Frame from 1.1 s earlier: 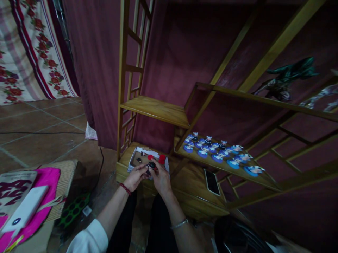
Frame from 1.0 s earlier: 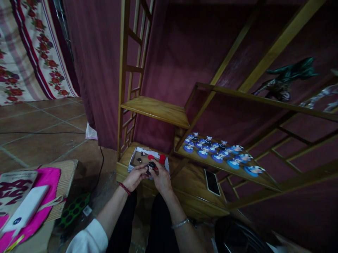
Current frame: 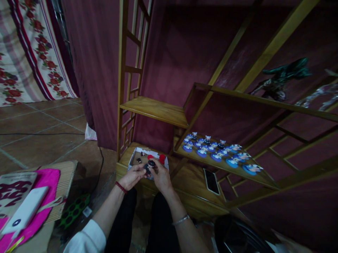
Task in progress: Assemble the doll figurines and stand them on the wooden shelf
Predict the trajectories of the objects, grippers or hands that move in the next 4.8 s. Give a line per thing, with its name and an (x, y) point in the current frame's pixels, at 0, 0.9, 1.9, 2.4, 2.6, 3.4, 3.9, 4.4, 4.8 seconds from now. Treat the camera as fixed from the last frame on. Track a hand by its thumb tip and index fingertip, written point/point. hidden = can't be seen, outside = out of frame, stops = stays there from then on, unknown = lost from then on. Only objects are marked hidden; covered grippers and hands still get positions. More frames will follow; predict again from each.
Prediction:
black-haired doll figurine on dark round base: (149, 167) (149, 165) (144, 158) (143, 156) (143, 155) (145, 148) (145, 142) (144, 137) (142, 134)
left hand: (148, 171)/(152, 166) (148, 170)/(151, 163) (144, 163)/(145, 155) (143, 161)/(145, 154) (142, 160)/(145, 152) (143, 154)/(146, 146) (144, 149)/(145, 141) (142, 144)/(145, 138) (141, 141)/(142, 135)
right hand: (151, 169)/(149, 159) (151, 167)/(149, 156) (146, 164)/(147, 153) (144, 163)/(144, 154) (144, 162)/(144, 153) (144, 155)/(145, 146) (144, 150)/(145, 140) (143, 146)/(143, 135) (142, 143)/(142, 132)

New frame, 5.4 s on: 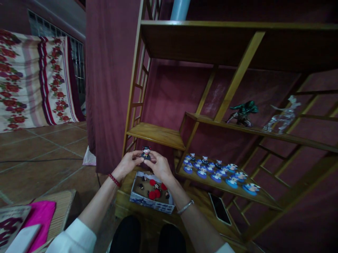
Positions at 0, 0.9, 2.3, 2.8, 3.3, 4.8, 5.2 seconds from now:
black-haired doll figurine on dark round base: (146, 154) (145, 145) (143, 135) (143, 132) (144, 129) (146, 126) (146, 126)
left hand: (146, 160)/(146, 154) (144, 150)/(143, 146) (142, 140)/(141, 138) (143, 137)/(141, 134) (144, 134)/(142, 132) (143, 131)/(145, 130) (143, 130)/(144, 128)
right hand: (145, 161)/(146, 152) (144, 152)/(145, 144) (141, 142)/(142, 136) (142, 139)/(143, 133) (143, 136)/(144, 130) (144, 132)/(145, 128) (144, 131)/(146, 127)

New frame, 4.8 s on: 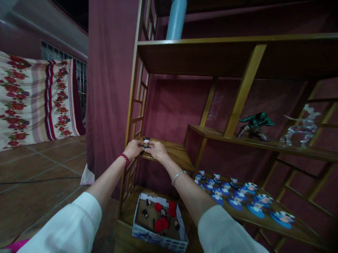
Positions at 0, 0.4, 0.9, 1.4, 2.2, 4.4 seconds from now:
left hand: (144, 149)/(145, 148) (144, 148)/(145, 145) (143, 146)/(145, 144) (143, 144)/(144, 142) (142, 142)/(144, 140) (141, 146)/(144, 144)
right hand: (145, 150)/(146, 145) (145, 149)/(147, 144) (144, 148)/(147, 143) (145, 145)/(147, 140) (144, 144)/(148, 138) (145, 145)/(148, 141)

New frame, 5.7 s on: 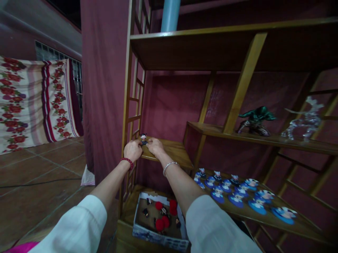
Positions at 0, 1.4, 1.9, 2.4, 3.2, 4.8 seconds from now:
left hand: (138, 146)/(142, 145) (143, 163)/(147, 158) (148, 187)/(152, 181) (154, 221)/(158, 218) (158, 237)/(160, 239) unknown
right hand: (147, 145)/(148, 141) (148, 160)/(142, 157) (153, 183)/(148, 179) (159, 216)/(154, 218) (163, 233)/(159, 236) (168, 231)/(165, 222)

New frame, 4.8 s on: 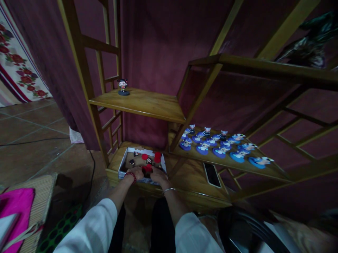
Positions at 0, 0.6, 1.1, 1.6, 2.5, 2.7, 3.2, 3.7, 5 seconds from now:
red figurine piece: (147, 169) (144, 166) (142, 162) (140, 159) (144, 159) (144, 159) (144, 159) hidden (146, 162)
right hand: (151, 174)/(150, 168) (152, 172)/(147, 166) (151, 174)/(144, 167) (149, 171)/(145, 163) (149, 171)/(145, 164) (149, 171)/(145, 164) (150, 167)/(146, 165) stops

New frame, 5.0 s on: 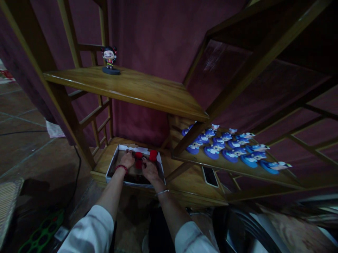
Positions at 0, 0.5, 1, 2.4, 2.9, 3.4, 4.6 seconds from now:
small black-haired doll piece: (144, 160) (144, 161) (144, 161) (140, 162) (149, 165) stops
right hand: (143, 165)/(141, 163) (143, 166)/(142, 164) (143, 167)/(141, 164) (139, 167)/(139, 159) (147, 167)/(149, 161) (148, 168)/(148, 163) (147, 167)/(148, 164)

